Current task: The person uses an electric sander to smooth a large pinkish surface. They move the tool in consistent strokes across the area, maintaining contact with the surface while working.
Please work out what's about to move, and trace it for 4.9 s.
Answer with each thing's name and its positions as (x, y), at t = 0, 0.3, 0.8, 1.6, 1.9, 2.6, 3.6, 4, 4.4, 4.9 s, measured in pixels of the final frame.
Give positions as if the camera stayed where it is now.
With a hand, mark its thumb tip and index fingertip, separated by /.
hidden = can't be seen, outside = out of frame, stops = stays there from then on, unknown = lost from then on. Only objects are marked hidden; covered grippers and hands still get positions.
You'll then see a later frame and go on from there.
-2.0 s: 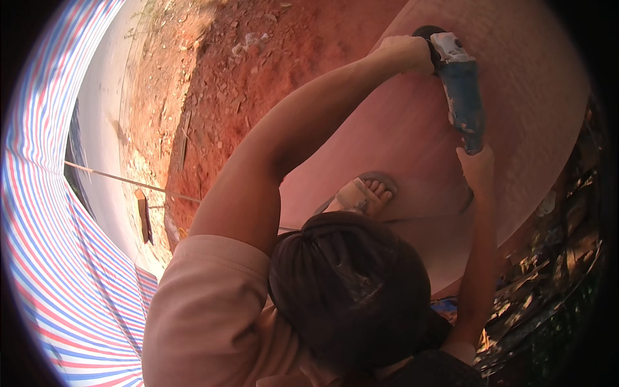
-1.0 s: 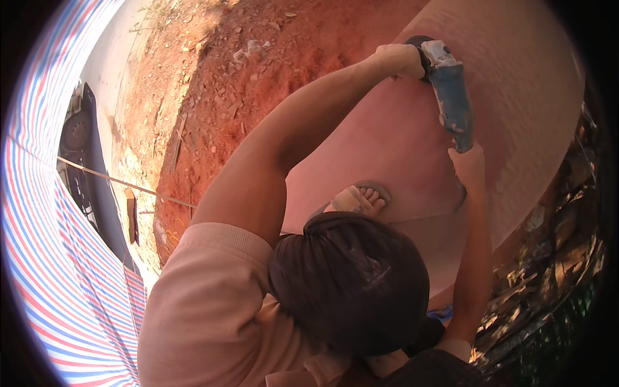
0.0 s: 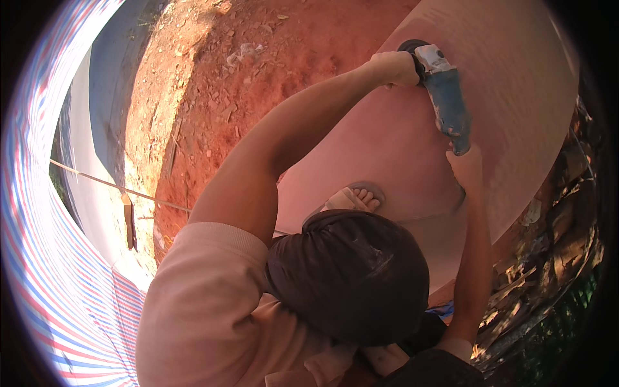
blue electric disc sander: (443, 92) (403, 122) (445, 81) (440, 76) (402, 105) (406, 89) (428, 81) (432, 74) (449, 53) (403, 102)
left hand: (406, 81)/(398, 85) (375, 116)/(363, 121) (410, 69)/(401, 69) (407, 63)/(395, 64) (372, 99)/(362, 105) (381, 84)/(368, 87) (389, 70)/(380, 72) (396, 56)/(387, 56) (415, 31)/(413, 29) (373, 85)/(364, 89)
right hand: (448, 153)/(453, 145) (425, 175)/(430, 160) (449, 141)/(453, 135) (449, 136)/(452, 129) (428, 160)/(432, 147) (432, 147)/(435, 132) (435, 144)/(439, 134) (439, 133)/(444, 127) (448, 113)/(449, 110) (417, 162)/(424, 152)

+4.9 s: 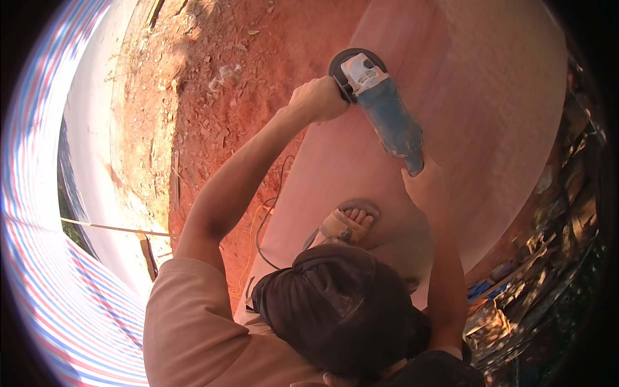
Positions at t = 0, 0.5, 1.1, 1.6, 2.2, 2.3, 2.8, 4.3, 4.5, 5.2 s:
blue electric disc sander: (382, 106) (459, 106) (424, 101) (433, 145) (464, 199) (466, 203) (395, 113) (368, 141) (371, 164) (359, 164)
left hand: (346, 97)/(337, 101) (421, 83)/(416, 79) (393, 73)/(388, 69) (413, 111)/(407, 105) (458, 166)/(456, 161) (461, 171)/(459, 166) (378, 88)/(369, 80) (359, 122)/(345, 116) (358, 141)/(347, 135) (344, 147)/(332, 142)
right hand: (408, 168)/(414, 155) (447, 169)/(452, 164) (403, 163)/(412, 157) (396, 194)/(406, 190) (416, 229)/(420, 226) (417, 230)/(421, 227) (377, 175)/(385, 168) (360, 205)/(368, 198) (363, 219)/(374, 212) (358, 224)/(366, 217)

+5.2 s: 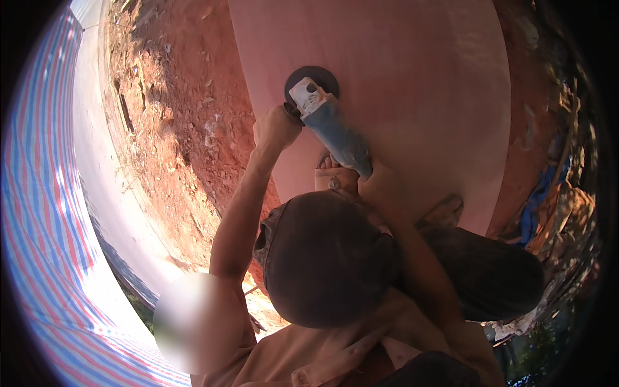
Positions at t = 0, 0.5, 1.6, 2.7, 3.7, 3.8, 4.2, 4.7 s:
blue electric disc sander: (327, 121) (364, 117) (353, 120) (430, 90) (439, 86) (452, 90) (360, 41) (448, 86)
left hand: (302, 116)/(294, 119) (334, 107)/(324, 110) (325, 109)/(314, 111) (397, 68)/(394, 66) (410, 60)/(408, 57) (421, 62)/(419, 58) (325, 29)/(320, 28) (419, 59)/(416, 57)
right hand: (364, 172)/(368, 162) (384, 179)/(394, 167) (378, 174)/(383, 164) (412, 156)/(415, 148) (419, 149)/(421, 141) (424, 148)/(426, 141) (380, 107)/(380, 97) (428, 147)/(431, 141)

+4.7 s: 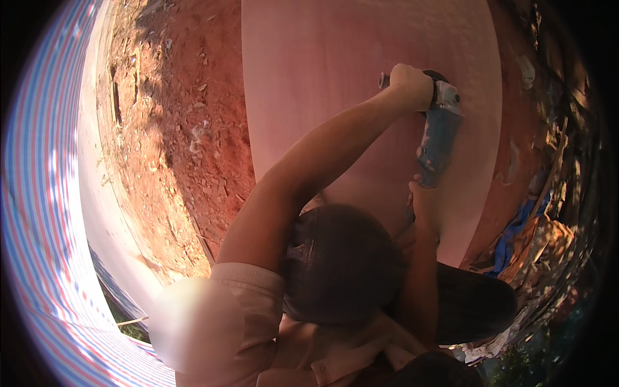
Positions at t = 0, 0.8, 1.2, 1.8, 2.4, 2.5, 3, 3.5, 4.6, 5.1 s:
blue electric disc sander: (439, 128) (394, 86) (446, 97) (331, 93) (382, 82) (375, 70) (436, 111) (452, 140) (401, 136) (466, 185)
left hand: (416, 99)/(414, 96) (365, 63)/(355, 60) (421, 65)/(419, 59) (301, 82)/(293, 84) (357, 63)/(343, 59) (350, 53)/(337, 51) (414, 87)/(406, 86) (441, 117)/(431, 102) (385, 124)/(365, 122) (456, 159)/(452, 157)
right hand: (412, 184)/(415, 178) (389, 151)/(392, 144) (416, 151)/(418, 144) (354, 156)/(356, 147) (381, 148)/(384, 142) (382, 136)/(384, 131) (424, 171)/(426, 166) (432, 188)/(436, 181) (416, 195)/(419, 183) (434, 227)/(439, 221)

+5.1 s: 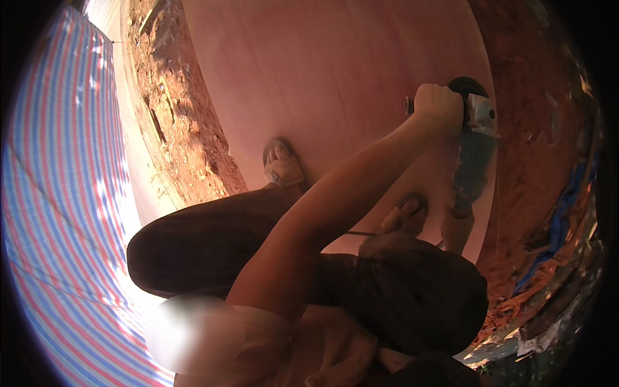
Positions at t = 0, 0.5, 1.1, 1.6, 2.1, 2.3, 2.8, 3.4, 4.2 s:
blue electric disc sander: (475, 147) (351, 86) (397, 106) (435, 122) (388, 111) (338, 122) (435, 134) (443, 145) (439, 105)
left hand: (447, 116)/(443, 114) (329, 78)/(314, 83) (365, 95)/(352, 95) (400, 106)/(394, 107) (355, 102)/(342, 104) (317, 122)/(305, 127) (408, 116)/(392, 111) (428, 123)/(416, 116) (428, 84)/(413, 72)
right hand: (447, 203)/(455, 195) (395, 152)/(400, 137) (419, 173)/(424, 158) (435, 188)/(444, 175) (415, 174)/(423, 158) (389, 172)/(391, 159) (427, 196)/(435, 183) (424, 208)/(430, 201) (423, 171)/(430, 163)

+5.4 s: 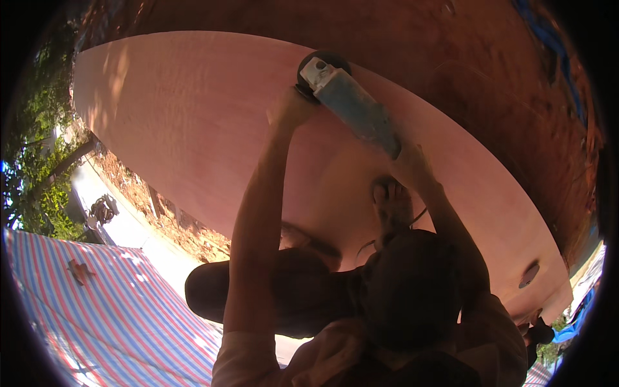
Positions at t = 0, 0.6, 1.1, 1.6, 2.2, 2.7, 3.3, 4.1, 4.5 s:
blue electric disc sander: (346, 99) (401, 181) (327, 149) (324, 154) (328, 153) (347, 150) (345, 150) (304, 105) (381, 130)
left hand: (323, 97)/(311, 103) (369, 176)/(363, 173) (307, 149)/(297, 150) (305, 156)/(295, 157) (308, 155)/(300, 157) (321, 148)/(310, 147) (321, 147)/(310, 147) (288, 104)/(276, 109) (353, 128)/(345, 129)
right hand: (392, 154)/(395, 140) (409, 231)/(415, 218) (363, 193)/(367, 181) (370, 194)/(371, 180) (373, 191)/(375, 181) (382, 192)/(384, 180) (384, 191)/(385, 178) (347, 149)/(350, 135) (409, 178)/(409, 165)

